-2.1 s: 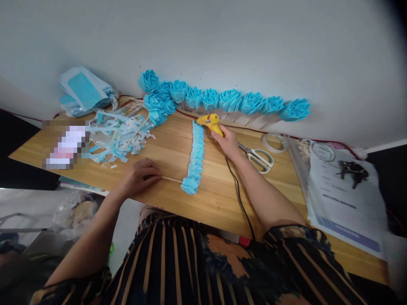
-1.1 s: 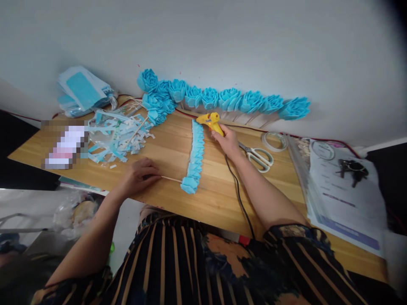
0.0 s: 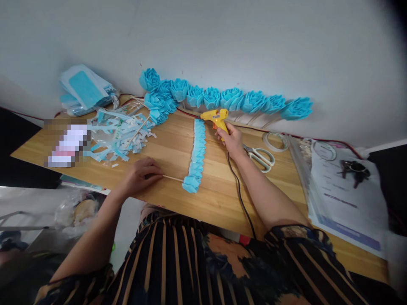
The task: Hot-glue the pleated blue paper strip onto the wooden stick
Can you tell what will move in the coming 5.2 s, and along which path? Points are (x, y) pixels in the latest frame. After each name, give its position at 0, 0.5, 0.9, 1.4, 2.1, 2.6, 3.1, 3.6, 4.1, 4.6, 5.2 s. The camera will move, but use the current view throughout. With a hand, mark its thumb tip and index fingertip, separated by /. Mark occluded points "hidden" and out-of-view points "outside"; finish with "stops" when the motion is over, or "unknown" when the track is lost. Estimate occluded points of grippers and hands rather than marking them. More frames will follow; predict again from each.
thin wooden stick: (172, 178) (171, 177) (171, 177) (169, 176) (170, 173) (170, 174) (171, 172) (170, 173) (167, 175) (166, 174) (159, 169)
left hand: (163, 174)/(162, 176) (163, 174)/(162, 175) (163, 174)/(160, 176) (163, 172)/(161, 174) (163, 168)/(162, 171) (163, 170)/(162, 172) (164, 168)/(163, 170) (164, 169)/(163, 170) (161, 171)/(159, 172) (166, 175)/(164, 170) (185, 187)/(186, 190)

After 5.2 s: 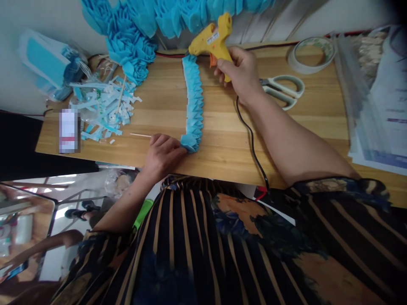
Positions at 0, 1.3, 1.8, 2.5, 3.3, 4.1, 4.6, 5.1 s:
thin wooden stick: (149, 136) (169, 140) (170, 137) (173, 134) (173, 133) (178, 128) (176, 128) (174, 129)
left hand: (183, 149)/(185, 152) (162, 138)/(163, 139) (162, 134)/(164, 137) (163, 132)/(166, 135) (162, 129)/(167, 131) (169, 124)/(174, 126) (168, 124)/(168, 128) (166, 125)/(167, 128)

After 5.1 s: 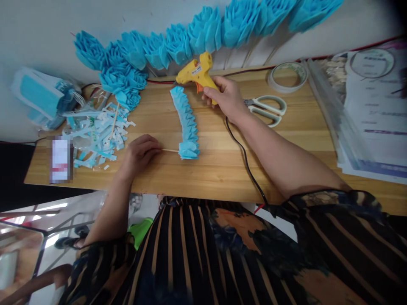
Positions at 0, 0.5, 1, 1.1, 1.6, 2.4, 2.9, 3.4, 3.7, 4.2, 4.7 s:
yellow hot glue gun: (198, 72) (199, 72) (218, 77) (228, 104) (235, 134) (228, 134) (226, 124) (230, 113) (225, 121) (224, 126) (220, 125)
right hand: (200, 88)/(202, 89) (198, 86)/(203, 89) (221, 100)/(219, 99) (231, 118)/(230, 117) (239, 148)/(235, 143) (236, 146)/(230, 142) (233, 134)/(231, 137) (237, 123)/(237, 130) (232, 131)/(231, 137) (230, 137)/(226, 138) (228, 135)/(226, 138)

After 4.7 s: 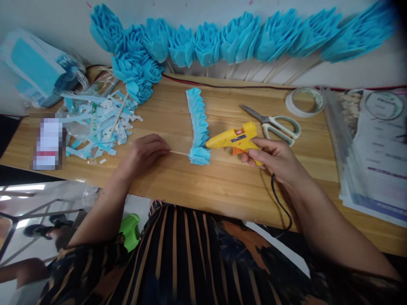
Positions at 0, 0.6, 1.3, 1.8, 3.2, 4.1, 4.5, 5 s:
yellow hot glue gun: (237, 138) (243, 131) (255, 118) (238, 109) (238, 118) stops
pleated blue paper strip: (199, 126) (200, 125) (201, 130) (200, 142) (204, 137) stops
thin wooden stick: (178, 152) (181, 153) (181, 172) (178, 183) (195, 155) (197, 165) (199, 168) (193, 171)
left hand: (168, 150)/(169, 152) (167, 148)/(170, 150) (168, 148)/(169, 150) (162, 156)/(163, 157) (160, 152)/(163, 154) (161, 150)/(163, 150) stops
right hand: (244, 151)/(240, 152) (249, 144)/(245, 148) (259, 131)/(256, 136) (245, 120)/(240, 130) (244, 131)/(236, 132) stops

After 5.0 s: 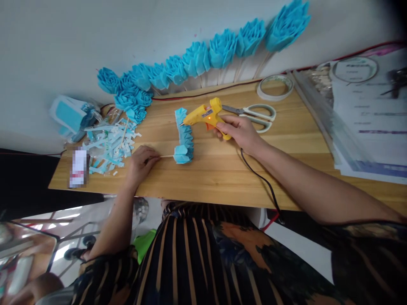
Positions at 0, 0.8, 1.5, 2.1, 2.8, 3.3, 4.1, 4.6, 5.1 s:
yellow hot glue gun: (207, 114) (294, 135) (312, 128) (319, 129) (325, 118) (316, 130) (326, 132) stops
pleated blue paper strip: (185, 137) (183, 138) (183, 139) (184, 139) (184, 151) stops
thin wooden stick: (165, 157) (158, 162) (158, 163) (161, 163) (152, 163) stops
white-handled scissors: (252, 114) (252, 114) (252, 114) (252, 114) (252, 114) (252, 114) (257, 115) (242, 117) (233, 163)
thin white tape roll: (275, 87) (275, 87) (275, 87) (275, 87) (275, 87) (275, 87) (301, 68) (218, 96) (191, 111)
left hand: (159, 156)/(159, 158) (160, 157)/(161, 158) (160, 158)/(161, 156) (159, 157)/(160, 156) (154, 157)/(156, 149) (179, 121)/(184, 110) (281, 85)/(284, 89) (207, 106)/(204, 119) (176, 120)/(181, 126)
right hand: (213, 123)/(211, 126) (308, 146)/(306, 130) (320, 142)/(319, 135) (320, 136)/(316, 145) (310, 141)/(321, 132) (305, 149)/(310, 140) (271, 121)/(266, 121) (250, 121)/(246, 109) (247, 166)/(241, 139)

